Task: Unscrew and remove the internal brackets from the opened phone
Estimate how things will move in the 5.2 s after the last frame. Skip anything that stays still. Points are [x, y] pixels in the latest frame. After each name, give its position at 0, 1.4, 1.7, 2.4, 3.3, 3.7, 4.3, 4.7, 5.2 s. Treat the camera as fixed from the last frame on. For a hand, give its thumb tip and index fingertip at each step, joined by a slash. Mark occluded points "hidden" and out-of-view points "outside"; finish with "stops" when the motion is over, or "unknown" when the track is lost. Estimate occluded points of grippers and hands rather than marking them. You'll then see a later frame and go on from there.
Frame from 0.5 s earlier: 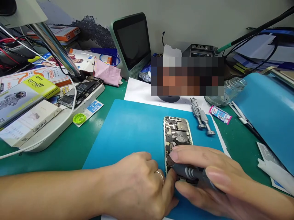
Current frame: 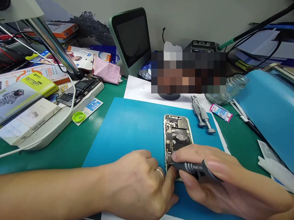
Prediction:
gray precision screwdriver: [195, 169] [216, 162] [218, 162] [223, 162] [222, 147] [211, 152] [208, 154] [206, 153] [204, 152]
left hand: [178, 191]/[159, 190] [175, 168]/[169, 161] [172, 163]/[172, 158] [157, 127]/[156, 128] [146, 109]/[148, 112] [167, 171]/[174, 162] [167, 175]/[171, 164] [167, 176]/[172, 165] [167, 181]/[171, 169]
right hand: [180, 164]/[172, 163] [195, 162]/[197, 149] unknown

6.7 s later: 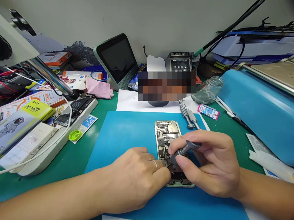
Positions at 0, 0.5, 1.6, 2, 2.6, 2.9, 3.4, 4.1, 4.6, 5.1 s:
gray precision screwdriver: [184, 151] [183, 150] [186, 137] [187, 136] [188, 136] [187, 137] [184, 146] [184, 145] stops
left hand: [161, 175]/[157, 183] [163, 176]/[159, 181] [137, 121]/[134, 124] [135, 117]/[136, 116] [159, 179]/[160, 173] [161, 193]/[162, 187] [159, 204]/[167, 187] [158, 183]/[163, 170] [158, 176]/[162, 164] [157, 176]/[163, 165]
right hand: [179, 155]/[185, 140] [178, 153]/[184, 138] [181, 140]/[192, 123] [181, 139]/[193, 122] [182, 139]/[194, 123] [181, 142]/[192, 123] [179, 150]/[185, 141] [177, 149]/[186, 137] [176, 147]/[186, 135] [177, 144]/[188, 134]

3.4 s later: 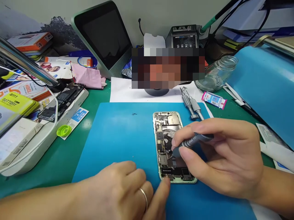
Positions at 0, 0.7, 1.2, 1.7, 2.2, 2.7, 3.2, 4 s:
gray precision screwdriver: [189, 142] [189, 140] [188, 139] [190, 138] [189, 135] [184, 148] [183, 149] [167, 166]
left hand: [157, 201]/[167, 183] [156, 180]/[163, 166] [157, 173]/[161, 159] [156, 173]/[162, 160] [157, 175]/[162, 161] [157, 175]/[158, 163] [156, 175]/[153, 167] [156, 177]/[148, 178]
right hand: [182, 146]/[191, 137] [179, 144]/[192, 132] [178, 143]/[193, 130] [179, 139]/[196, 127] [180, 138]/[194, 124] [171, 149]/[164, 146] [173, 148]/[162, 145] [170, 165]/[151, 171]

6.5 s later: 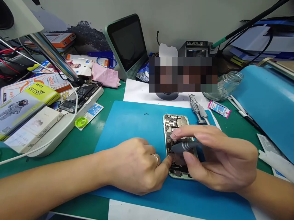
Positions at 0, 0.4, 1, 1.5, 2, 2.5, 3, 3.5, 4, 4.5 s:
gray precision screwdriver: [187, 146] [187, 142] [195, 133] [199, 138] [199, 135] [200, 133] [204, 131] [202, 128] [203, 127] [199, 136]
left hand: [165, 170]/[167, 160] [165, 170]/[168, 159] [168, 163]/[167, 157] [168, 150]/[166, 149] [166, 146]/[163, 148] [166, 152]/[168, 145] [165, 145]/[164, 145] [151, 111]/[153, 113] [148, 110]/[152, 112] [165, 159]/[172, 155]
right hand: [184, 148]/[189, 132] [177, 147]/[188, 126] [182, 140]/[202, 117] [184, 144]/[215, 123] [183, 142]/[211, 118] [183, 141]/[208, 116] [185, 139]/[220, 113] [184, 136]/[214, 110] [184, 136]/[212, 111] [185, 139]/[201, 123]

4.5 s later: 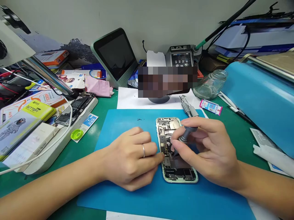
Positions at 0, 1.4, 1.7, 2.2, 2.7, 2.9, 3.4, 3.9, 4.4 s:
gray precision screwdriver: [183, 138] [183, 129] stops
small square metal plate: [167, 161] hidden hidden hidden [139, 126] [139, 127] [139, 127] [140, 125] [139, 122]
left hand: [157, 163]/[163, 159] [169, 171]/[162, 173] [146, 133]/[148, 136] [141, 126]/[145, 126] [133, 127]/[134, 121] [135, 129]/[135, 121] [137, 129]/[137, 122] [137, 128]/[138, 122] [135, 127]/[138, 122]
right hand: [174, 142]/[181, 125] [174, 131]/[183, 113] [176, 129]/[186, 111] [175, 130]/[185, 112] [174, 130]/[184, 113] stops

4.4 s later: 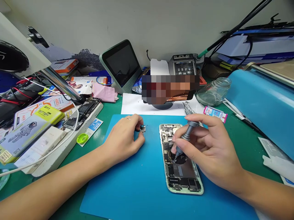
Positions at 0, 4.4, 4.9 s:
gray precision screwdriver: [186, 137] hidden outside
left hand: [139, 133]/[141, 128] [87, 207]/outside outside

